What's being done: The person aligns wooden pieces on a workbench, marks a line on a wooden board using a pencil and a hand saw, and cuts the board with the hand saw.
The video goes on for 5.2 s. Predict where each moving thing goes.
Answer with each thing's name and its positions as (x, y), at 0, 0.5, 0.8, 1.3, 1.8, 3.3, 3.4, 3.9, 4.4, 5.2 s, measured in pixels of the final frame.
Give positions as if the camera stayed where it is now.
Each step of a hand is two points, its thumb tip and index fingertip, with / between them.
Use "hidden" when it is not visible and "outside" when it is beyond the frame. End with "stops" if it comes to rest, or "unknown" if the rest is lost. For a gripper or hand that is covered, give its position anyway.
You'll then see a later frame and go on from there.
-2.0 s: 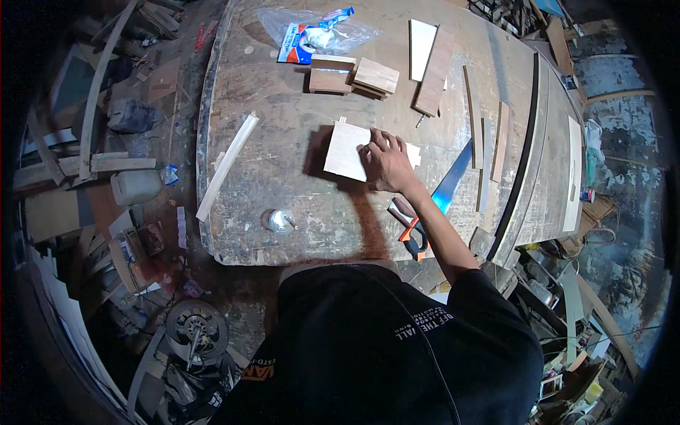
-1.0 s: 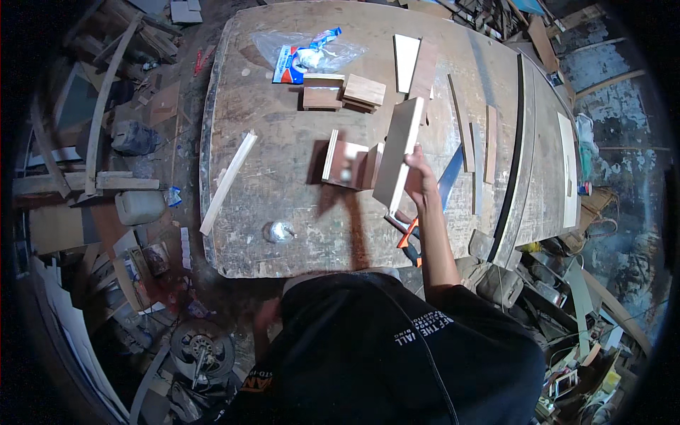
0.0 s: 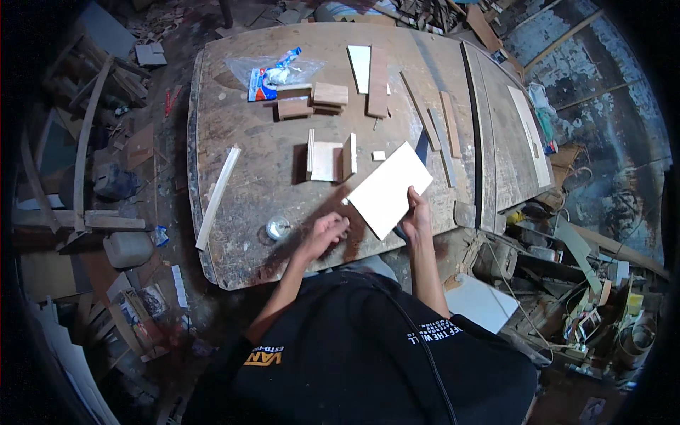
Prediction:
pale rectangular plywood board: (389, 190) (350, 201) (335, 188) (337, 146) (340, 167) (334, 192) (334, 191) stops
left hand: (346, 222)/(348, 226) (310, 205)/(312, 212) (291, 187)/(295, 191) (298, 148)/(296, 149) (298, 171)/(295, 167) (305, 197)/(301, 195) (306, 195)/(301, 194) (305, 191)/(301, 189) (307, 188)/(303, 185) (307, 186)/(303, 185)
right hand: (412, 185)/(402, 181) (372, 219)/(369, 215) (380, 203)/(378, 203) (374, 160)/(374, 162) (376, 186)/(376, 184) (369, 196)/(370, 187) stops

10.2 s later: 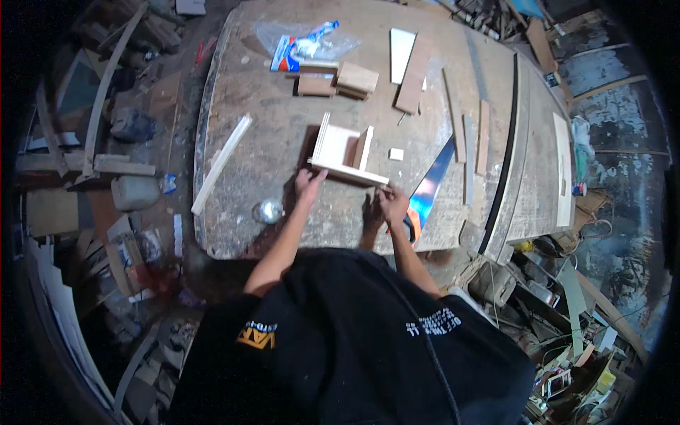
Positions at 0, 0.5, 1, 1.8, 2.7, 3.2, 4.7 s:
pale rectangular plywood board: (348, 173) (353, 171) (353, 171) (350, 170) (344, 195) (342, 198) (340, 203)
left hand: (326, 172)/(312, 168) (334, 169)/(311, 166) (337, 169)/(311, 166) (336, 167)/(310, 164) (317, 198)/(320, 199) (312, 231)/(311, 233) (348, 194)/(346, 182)
right hand: (380, 192)/(389, 181) (379, 186)/(393, 174) (380, 183)/(395, 171) (376, 180)/(391, 166) (359, 220)/(354, 213) (356, 226)/(348, 217) (380, 182)/(382, 188)

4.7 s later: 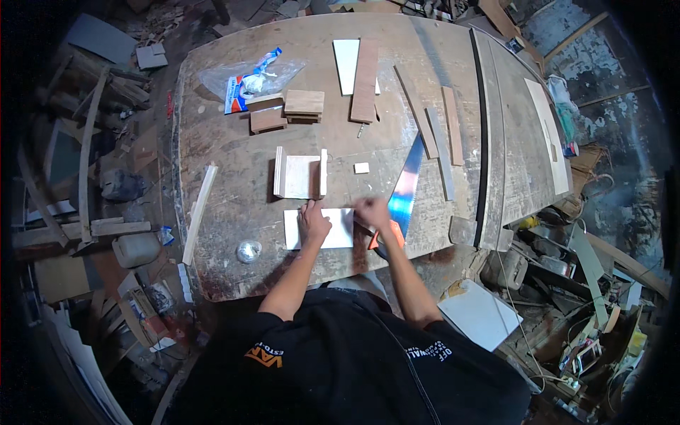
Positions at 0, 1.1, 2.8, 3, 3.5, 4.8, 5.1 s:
pale rectangular plywood board: (321, 228) (323, 230) (322, 245) (323, 247) (320, 246) (324, 248) (325, 250)
hand saw with orange and black handle: (403, 195) (406, 203) (389, 286) (364, 286) (346, 282) (337, 279) (337, 279)
green pencil: (360, 131) hidden (433, 318) (410, 315) (382, 317) (388, 324) (382, 271)
left hand: (328, 219)/(323, 207) (328, 221)/(323, 210) (326, 236)/(318, 224) (320, 239)/(299, 228) (313, 234)/(294, 226) (330, 250)/(325, 226) (331, 251)/(325, 228)
right hand: (356, 201)/(360, 206) (383, 264)/(393, 255) (417, 327)/(418, 328) (395, 328)/(397, 327) (366, 328)/(368, 328) (375, 318)/(376, 324) (367, 275)/(376, 276)

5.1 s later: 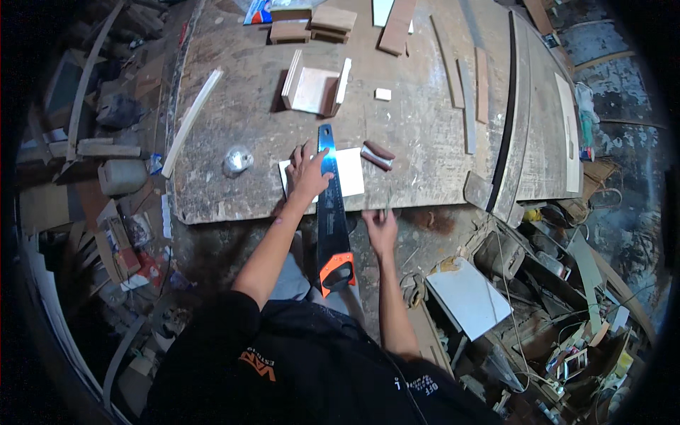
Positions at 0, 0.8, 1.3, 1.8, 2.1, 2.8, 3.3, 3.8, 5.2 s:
green pencil: (388, 205) (365, 152) (384, 164) (359, 162) (356, 160) (372, 145) (370, 152) (351, 170) (353, 165)
right hand: (367, 213)/(377, 217) (360, 160)/(360, 170) (375, 158)/(374, 155) (349, 159)/(349, 159) (347, 157)/(347, 158) (374, 148)/(370, 139) (361, 145)/(360, 148) (348, 162)/(349, 164) (344, 159)/(349, 165)

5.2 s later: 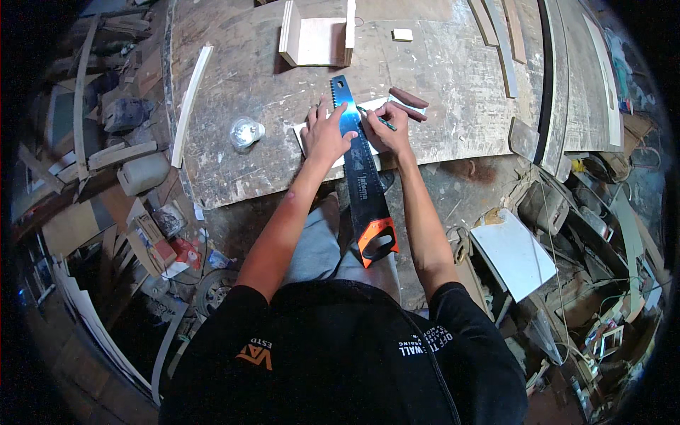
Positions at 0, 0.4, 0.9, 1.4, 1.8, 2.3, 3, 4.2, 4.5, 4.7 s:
green pencil: (379, 119) (382, 121) (395, 158) (394, 169) (380, 119) (360, 119) (370, 129) (434, 59) stops
right hand: (368, 113)/(375, 119) (367, 115)/(378, 120) (381, 156)/(393, 158) (385, 163)/(394, 167) (373, 112)/(378, 118) (371, 110)/(376, 117) (367, 112)/(375, 117) (437, 104)/(443, 99) (379, 227)/(385, 225) (384, 237)/(386, 234)

